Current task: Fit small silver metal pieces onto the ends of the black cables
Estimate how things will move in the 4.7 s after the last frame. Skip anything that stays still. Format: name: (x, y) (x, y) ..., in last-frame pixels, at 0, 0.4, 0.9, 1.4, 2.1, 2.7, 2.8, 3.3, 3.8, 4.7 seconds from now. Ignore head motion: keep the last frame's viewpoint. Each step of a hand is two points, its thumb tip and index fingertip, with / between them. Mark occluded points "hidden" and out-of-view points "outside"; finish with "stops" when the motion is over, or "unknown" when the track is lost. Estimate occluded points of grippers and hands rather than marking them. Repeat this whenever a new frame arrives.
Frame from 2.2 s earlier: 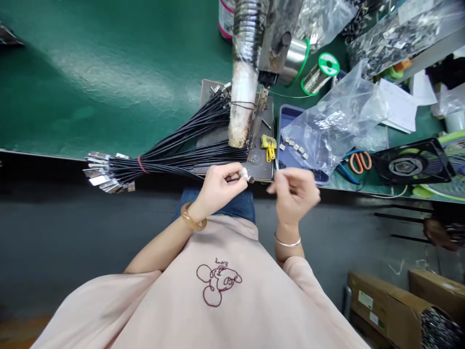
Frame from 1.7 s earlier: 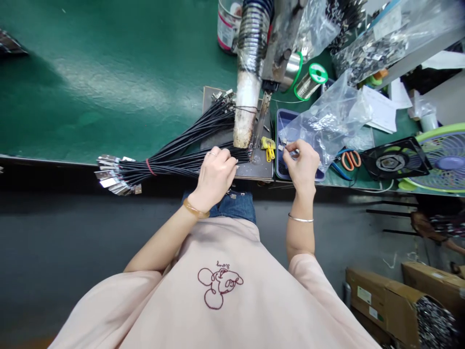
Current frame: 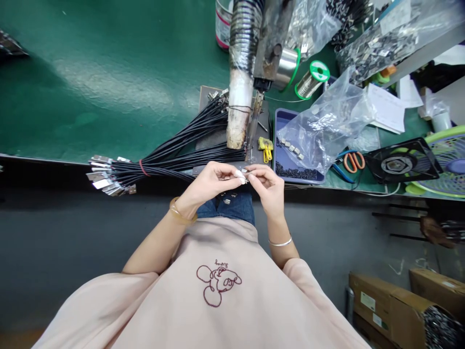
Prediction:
left hand: (248, 182)/(243, 186) (246, 176)/(244, 178) (245, 175)/(242, 178) (243, 168)/(242, 171) (242, 169)/(242, 173) (243, 169)/(245, 171) (243, 167)/(244, 170) (243, 172)/(245, 176) (243, 171)/(244, 172) (244, 168)/(242, 171)

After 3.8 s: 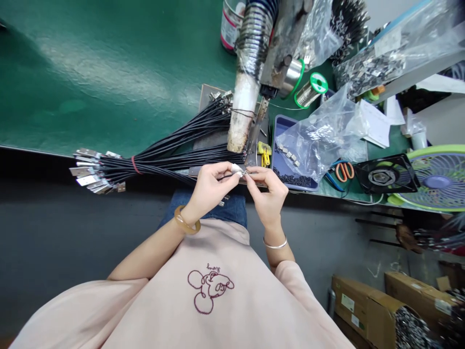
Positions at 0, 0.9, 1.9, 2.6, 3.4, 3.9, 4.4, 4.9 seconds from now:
small silver connector: (245, 172) (246, 171) (244, 181) (246, 175) (245, 176) (247, 177) (246, 186) (249, 186)
thin solder wire: hidden hidden hidden (273, 127) (262, 139) (265, 134) (278, 133) (273, 135)
left hand: (242, 175)/(243, 176) (243, 173)/(240, 175) (241, 183)/(240, 185) (241, 179)/(238, 181) (241, 179)/(236, 181) (240, 184)/(236, 186) (239, 186)/(235, 190) (245, 187)/(239, 191)
right hand: (249, 176)/(247, 180) (250, 176)/(249, 179) (245, 180)/(246, 185) (281, 155)/(282, 159) (247, 175)/(248, 175) (255, 171)/(253, 172) (287, 170)/(278, 168) (277, 165)/(277, 168)

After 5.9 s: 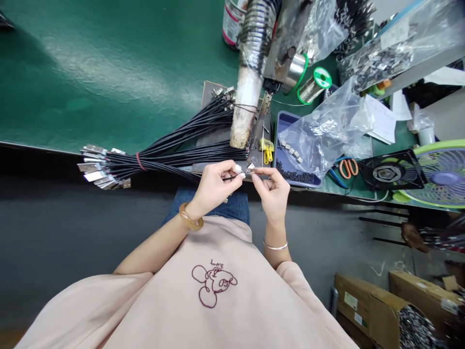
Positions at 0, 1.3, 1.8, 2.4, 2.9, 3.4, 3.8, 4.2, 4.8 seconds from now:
small silver connector: (248, 173) (250, 171) (246, 166) (248, 169) (248, 189) hidden hidden hidden hidden
thin solder wire: (263, 136) hidden hidden hidden (295, 159) (291, 138) (289, 126) (279, 120) (277, 131)
left hand: (243, 177)/(238, 179) (243, 172)/(241, 179) (243, 169)/(243, 173) (245, 169)/(243, 177) (241, 190)/(245, 190) (224, 158)/(229, 154) (225, 166)/(226, 168) (224, 168)/(227, 172) (240, 178)/(244, 176)
right hand: (252, 175)/(252, 173) (275, 173)/(276, 168) (251, 169)/(250, 172) (253, 171)/(253, 176) (320, 182)/(327, 176) (292, 151)/(292, 156) (308, 159)/(311, 154) (286, 164)/(287, 167) (285, 168)/(289, 175)

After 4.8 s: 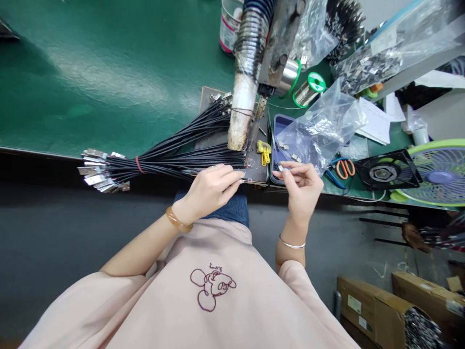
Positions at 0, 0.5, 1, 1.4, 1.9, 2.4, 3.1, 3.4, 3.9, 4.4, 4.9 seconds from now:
small silver connector: (280, 169) (245, 174) (242, 177) (250, 171) (248, 168) stops
left hand: (238, 180)/(242, 178) (244, 178)/(239, 186) (244, 184)/(235, 193) (243, 180)/(239, 183) (244, 174)/(242, 177) (244, 169)/(242, 172) stops
right hand: (282, 170)/(287, 176) (246, 177)/(244, 178) (244, 181)/(242, 181) (256, 179)/(255, 179) (254, 178)/(253, 179) (250, 178)/(246, 183) (249, 178)/(246, 182) (249, 174)/(249, 178) stops

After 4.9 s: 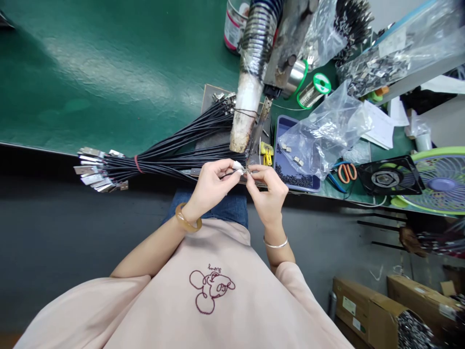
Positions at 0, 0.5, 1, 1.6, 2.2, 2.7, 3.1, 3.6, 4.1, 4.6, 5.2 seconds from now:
small silver connector: (247, 171) (247, 171) (247, 173) (242, 181) (249, 187) (248, 173) (248, 175) (248, 181) (248, 178) (248, 175) (245, 169)
thin solder wire: hidden hidden hidden hidden (282, 117) (273, 133) (265, 136) (267, 137) hidden hidden hidden
left hand: (243, 174)/(243, 175) (244, 174)/(242, 176) (244, 174)/(241, 176) (239, 184)/(238, 189) (245, 187)/(239, 191) (240, 178)/(238, 181) (239, 181)/(238, 183) (240, 184)/(238, 188) (244, 180)/(244, 184) (241, 176)/(241, 183) (242, 170)/(240, 178)
right hand: (250, 175)/(247, 181) (250, 178)/(248, 184) (250, 180)/(248, 185) (244, 182)/(242, 182) (282, 165)/(283, 166) (277, 174)/(280, 174) (252, 173)/(248, 182) (251, 172)/(251, 186) (250, 179)/(249, 182) (266, 178)/(265, 176) (251, 171)/(250, 176)

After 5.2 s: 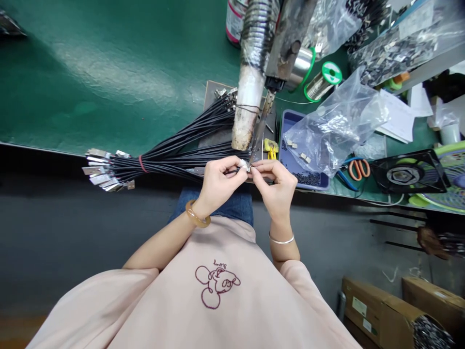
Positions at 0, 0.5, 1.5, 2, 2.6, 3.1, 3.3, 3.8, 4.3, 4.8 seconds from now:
small silver connector: (248, 167) (252, 176) hidden hidden hidden hidden hidden hidden hidden hidden
small silver connector: hidden hidden (300, 156) (276, 172) (251, 175) (249, 173) (258, 170) (249, 172) (250, 165) (250, 168)
thin solder wire: hidden (275, 134) (291, 121) (280, 133) hidden hidden hidden hidden hidden hidden
left hand: (245, 169)/(243, 176) (245, 177)/(245, 182) (227, 171)/(234, 171) (233, 175)/(238, 176) (246, 178)/(247, 182) (245, 179)/(244, 183) (247, 177)/(244, 185) (245, 175)/(242, 181) (246, 168)/(244, 173) (245, 170)/(244, 173)
right hand: (254, 170)/(253, 174) (274, 174)/(274, 176) (299, 153)/(301, 159) (282, 171)/(286, 178) (253, 179)/(251, 180) (251, 181)/(248, 181) (262, 182)/(256, 178) (255, 180)/(254, 183) (253, 178)/(250, 184) (252, 179)/(248, 185)

